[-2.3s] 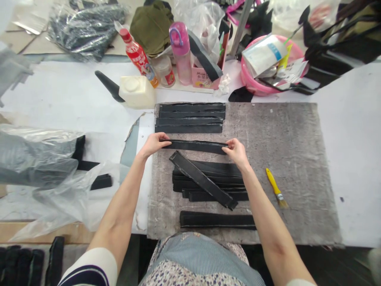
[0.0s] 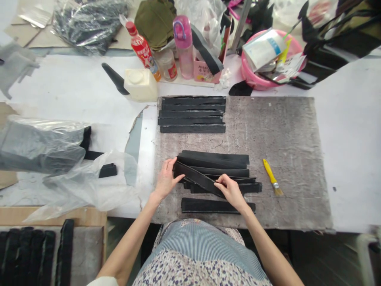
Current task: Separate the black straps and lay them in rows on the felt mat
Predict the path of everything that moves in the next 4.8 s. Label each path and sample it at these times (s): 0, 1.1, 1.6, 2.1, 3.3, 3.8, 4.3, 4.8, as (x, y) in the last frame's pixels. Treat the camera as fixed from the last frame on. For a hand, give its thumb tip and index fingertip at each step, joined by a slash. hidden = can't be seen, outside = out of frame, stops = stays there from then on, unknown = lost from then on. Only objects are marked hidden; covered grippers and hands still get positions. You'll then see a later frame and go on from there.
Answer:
black strap: (202, 181) (203, 182) (203, 184) (198, 180) (233, 189) (332, 217) (295, 175) (211, 151)
left hand: (183, 174)/(178, 159) (178, 172)/(174, 165) (182, 174)/(179, 167) (185, 176)/(183, 172) (182, 171)/(182, 176) (182, 172)/(181, 176) (179, 179)/(175, 170) (184, 165)/(183, 165)
right hand: (215, 182)/(219, 184) (204, 176)/(203, 178) (198, 175)/(198, 178) (191, 173)/(192, 167) (245, 184)/(253, 184) outside (332, 161)/(356, 169) (243, 133)/(246, 138)

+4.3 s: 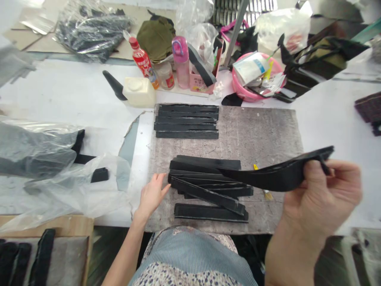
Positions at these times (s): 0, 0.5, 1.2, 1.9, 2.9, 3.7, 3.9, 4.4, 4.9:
black strap: (277, 176) (204, 155) (188, 142) stops
black strap: (207, 197) (207, 197) (207, 197) (207, 197) (207, 197) (200, 205) (201, 204) hidden hidden
small stack of black straps: (210, 213) (210, 213) (210, 213) (210, 213) (210, 213) (204, 215) (204, 215) (203, 213) (194, 219)
pile of black straps: (207, 175) (207, 175) (207, 175) (203, 171) (207, 189) (204, 192) stops
left hand: (173, 184)/(170, 175) (178, 168)/(177, 169) (165, 140)/(161, 142) (179, 157)/(176, 153) (182, 180)/(177, 180) (176, 220)/(177, 214) (175, 219)/(176, 212) (177, 217)/(177, 212) (178, 218)/(178, 208)
right hand: (303, 163)/(321, 169) (233, 139)/(237, 143) (216, 142)/(218, 145) (207, 161)/(212, 160) (214, 180)/(214, 179) (216, 216)/(212, 208) (213, 219)/(212, 209) (211, 218)/(212, 209) (212, 224)/(208, 226)

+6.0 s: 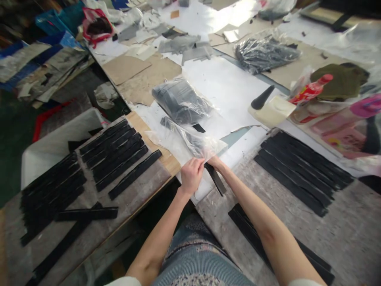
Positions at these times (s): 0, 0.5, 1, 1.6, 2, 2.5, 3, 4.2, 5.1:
pile of black straps: (268, 246) (268, 246) (268, 246) (268, 238) (268, 241) (269, 244) (267, 242) (266, 242) (270, 255)
left hand: (203, 164)/(205, 162) (203, 178)/(207, 176) (214, 193)/(218, 186) (245, 214)/(244, 212) (234, 226)/(235, 229) (230, 230)/(230, 232) (241, 220)/(245, 212) (254, 227)/(265, 210) (251, 240)/(250, 234)

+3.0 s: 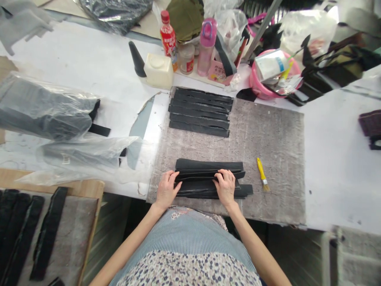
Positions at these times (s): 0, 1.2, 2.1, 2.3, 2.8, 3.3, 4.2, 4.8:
pile of black straps: (205, 179) (206, 179) (208, 186) stops
black strap: hidden hidden hidden hidden (203, 175) (203, 175) (174, 165) (179, 162)
left hand: (179, 181)/(179, 173) (194, 177)/(194, 159) (191, 189)/(191, 185) (188, 183)/(188, 176) (184, 177)/(183, 172) (184, 173)/(181, 173) (148, 175)/(143, 174) (184, 179)/(185, 168)
right hand: (216, 178)/(214, 176) (211, 177)/(212, 166) (217, 186)/(217, 184) (220, 179)/(220, 175) (219, 179)/(220, 171) (221, 177)/(225, 174) (213, 174)/(215, 168) (209, 180)/(210, 182)

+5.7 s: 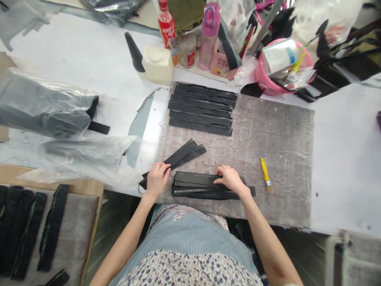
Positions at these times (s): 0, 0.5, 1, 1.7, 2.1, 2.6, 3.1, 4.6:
black strap: hidden (206, 178) (208, 185) (175, 158) (171, 157) (175, 162) stops
black strap: hidden hidden hidden (204, 180) (207, 182) (257, 161) (236, 166) (200, 136)
left hand: (169, 169)/(170, 166) (196, 179)/(196, 172) (194, 187)/(193, 187) (166, 171)/(165, 169) (164, 169)/(161, 163) (174, 169)/(170, 158) (194, 170)/(192, 164) (178, 132)/(172, 131)
right hand: (215, 182)/(217, 176) (214, 182)/(218, 175) (224, 185)/(226, 183) (230, 183)/(232, 174) (234, 182)/(233, 180) (276, 173)/(275, 171) (256, 169)/(253, 170) (229, 139)/(231, 136)

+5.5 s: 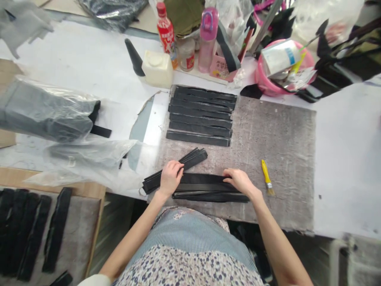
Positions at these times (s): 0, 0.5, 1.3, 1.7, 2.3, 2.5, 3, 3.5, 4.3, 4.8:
black strap: (201, 179) (193, 170) (178, 171) (174, 169) (174, 169) (174, 169) hidden hidden hidden hidden
black strap: hidden hidden (207, 186) (215, 185) (204, 177) (186, 169) (182, 167) (184, 167) hidden hidden
clear plastic bag: (86, 160) (86, 160) (86, 160) (86, 160) (86, 160) (86, 160) (86, 160) (86, 160) (76, 170) (64, 177)
left hand: (183, 169)/(185, 166) (184, 172)/(187, 168) (172, 170)/(171, 165) (200, 187)/(200, 181) (194, 182)/(194, 180) (177, 173)/(175, 170) (182, 173)/(177, 167) (183, 175)/(179, 170) (111, 174)/(116, 169) (101, 177)/(106, 170)
right hand: (225, 180)/(224, 179) (230, 169)/(229, 164) (241, 191)/(241, 183) (240, 189)/(240, 183) (224, 175)/(228, 175) (205, 168)/(209, 168) (201, 162)/(204, 162) (181, 167)/(179, 166) unknown

